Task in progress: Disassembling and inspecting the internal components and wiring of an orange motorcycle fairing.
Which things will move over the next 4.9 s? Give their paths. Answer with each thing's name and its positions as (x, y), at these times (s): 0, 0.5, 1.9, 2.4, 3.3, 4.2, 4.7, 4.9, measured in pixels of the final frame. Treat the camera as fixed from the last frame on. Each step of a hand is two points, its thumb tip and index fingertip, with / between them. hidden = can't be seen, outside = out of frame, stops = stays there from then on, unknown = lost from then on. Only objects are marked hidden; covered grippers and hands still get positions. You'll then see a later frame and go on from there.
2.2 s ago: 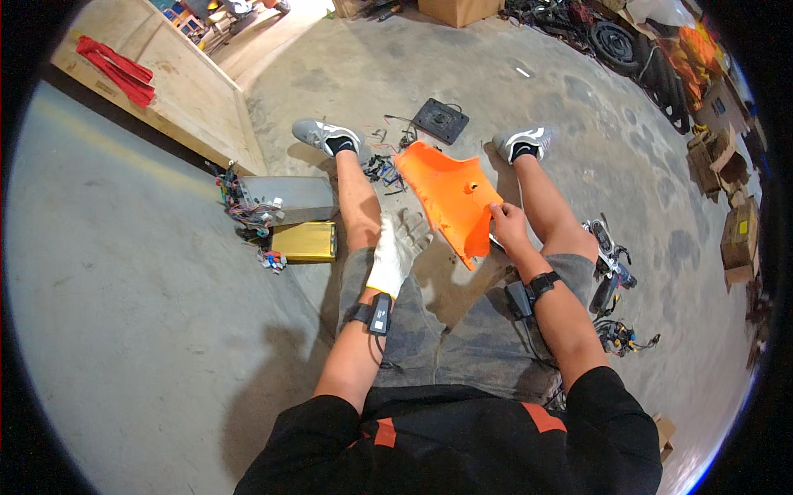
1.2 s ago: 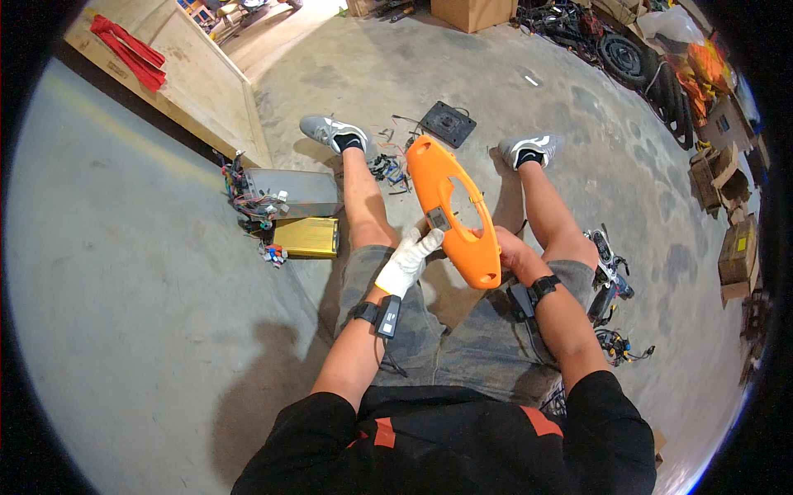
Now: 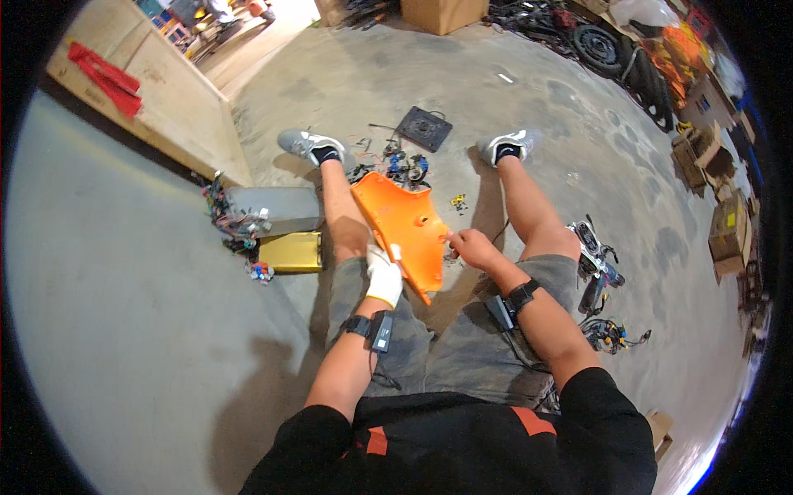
orange plastic fairing: (404, 230) (434, 219) (436, 295) stops
blue cordless drill: hidden (624, 284) (622, 289) (525, 232) (492, 344) (499, 299) (486, 271) (491, 267)
metal screwdriver bit: hidden hidden hidden hidden hidden (535, 219) (502, 189) (514, 188)
left hand: (396, 241)/(393, 231) (405, 232)/(400, 218) (439, 254)/(437, 247) (554, 295)/(547, 234) (473, 312)/(487, 302) (462, 291)/(473, 264) (445, 271)/(442, 249) (447, 269)/(450, 239)
right hand: (454, 231)/(458, 245) (587, 289)/(587, 295) (625, 298)/(616, 315) (515, 327)/(530, 288) (566, 229)/(535, 219) (511, 322)/(498, 248) (467, 307)/(481, 260) (475, 300)/(486, 255)

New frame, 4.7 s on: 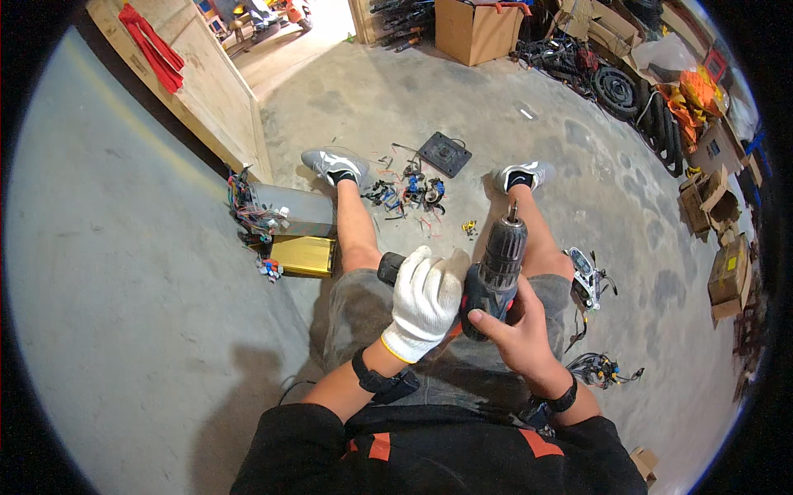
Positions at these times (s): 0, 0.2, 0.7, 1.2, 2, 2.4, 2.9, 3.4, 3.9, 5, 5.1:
blue cordless drill: (492, 285) (498, 281) (515, 300) (529, 310) (466, 376) (444, 364) (440, 323) (476, 222) (485, 232) (446, 273) (442, 275)
metal screwdriver bit: (514, 210) (525, 210) (482, 164) (441, 224) hidden hidden hidden hidden hidden hidden hidden
left hand: (454, 282)/(454, 260) (456, 280)/(462, 250) (481, 314)/(475, 264) (379, 228)/(432, 183) (344, 266)/(398, 318) (344, 246)/(390, 294) (372, 207)/(396, 251) (390, 180)/(419, 180) (423, 197)/(443, 197) (406, 223)/(413, 233) (410, 223)/(416, 235)
right hand: (472, 315)/(489, 274) (480, 309)/(494, 269) (474, 363)/(472, 261) (487, 362)/(470, 312) (448, 359)/(438, 331) (443, 353)/(430, 311) (439, 325)/(429, 282) (471, 238)/(463, 225) (496, 241)/(473, 240) (443, 293)/(440, 261) (443, 294)/(441, 255)

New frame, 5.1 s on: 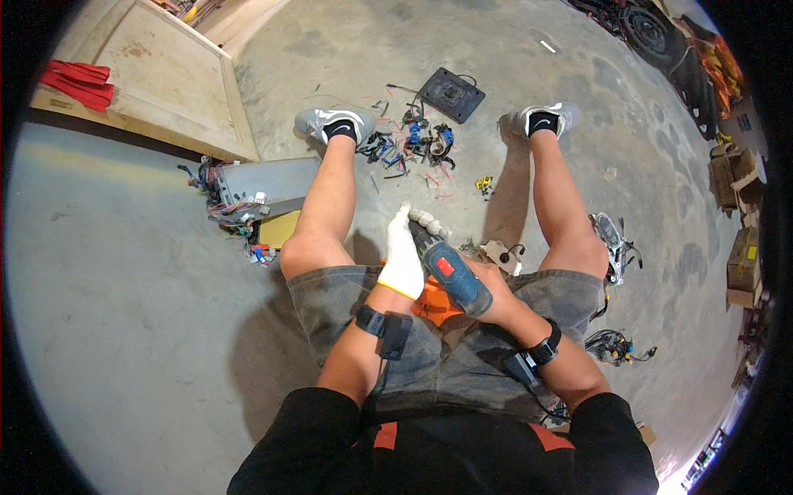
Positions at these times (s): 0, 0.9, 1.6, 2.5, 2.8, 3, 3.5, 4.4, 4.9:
blue cordless drill: (449, 270) (458, 266) (485, 239) (469, 250) (485, 255) (485, 263) (491, 267) (471, 259) (466, 269)
left hand: (407, 200)/(415, 219) (399, 201)/(415, 214) (402, 195)/(430, 190) (386, 198)/(400, 215) (443, 219)/(463, 220) (487, 248)/(469, 206) (471, 233)/(470, 215) (421, 182)/(437, 195) (425, 189)/(439, 199)
right hand: (450, 294)/(447, 248) (449, 294)/(448, 260) (488, 260)/(467, 238) (462, 268)/(454, 255) (509, 257)/(472, 253) (514, 267)/(480, 253) (512, 266)/(476, 258) (488, 255)/(459, 260) (485, 262)/(453, 270)

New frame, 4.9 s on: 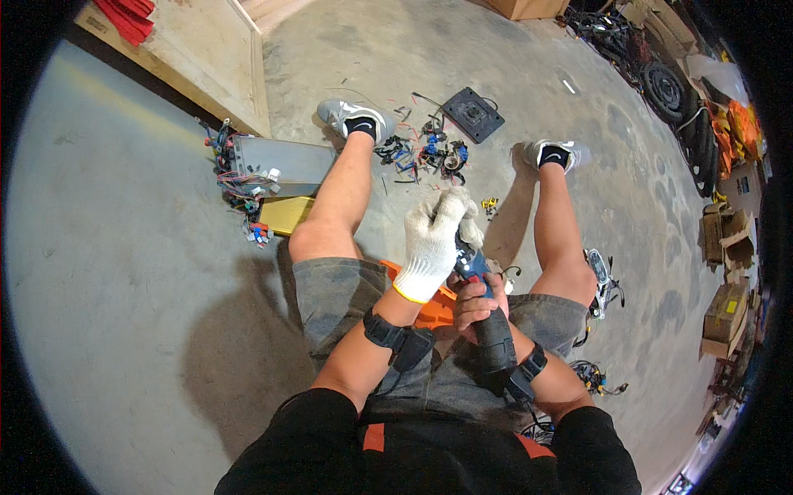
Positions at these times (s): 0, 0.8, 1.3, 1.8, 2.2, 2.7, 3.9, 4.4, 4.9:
blue cordless drill: (477, 277) (469, 268) (471, 268) (470, 272) (483, 265) (498, 240) (387, 417) outside (623, 202)
left hand: (455, 194)/(465, 207) (432, 189)/(443, 201) (432, 188)/(444, 204) (430, 190)/(444, 207) (363, 173)/(395, 171) (417, 231)/(415, 239) (72, 282)/(104, 292) unknown
right hand: (491, 274)/(461, 277) (480, 270)/(460, 275) (483, 269)/(473, 279) (485, 277)/(448, 271) (503, 275)/(465, 268) (515, 253)/(483, 241) (431, 494)/(462, 444) unknown

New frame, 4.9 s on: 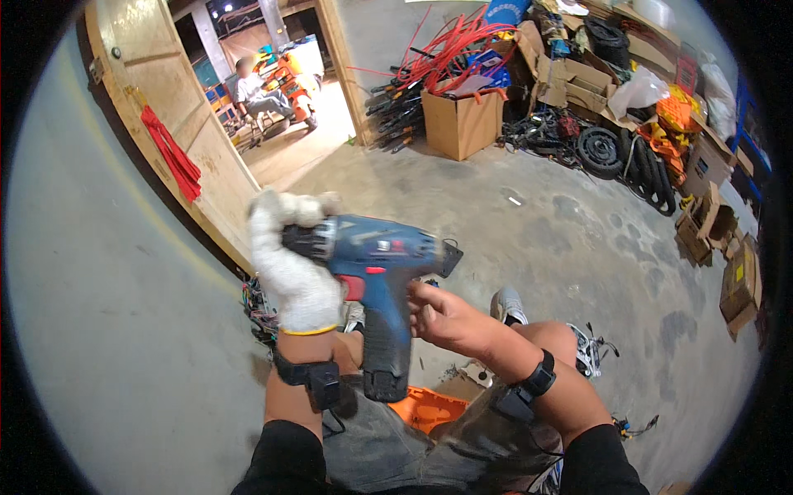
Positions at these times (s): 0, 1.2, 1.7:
blue cordless drill: (378, 257) (409, 302) (439, 263)
left hand: (263, 193)/(280, 224) (369, 238)/(379, 238) (350, 232)/(391, 204)
right hand: (421, 306)/(388, 301) (427, 310)/(407, 286) (438, 314)/(415, 297)

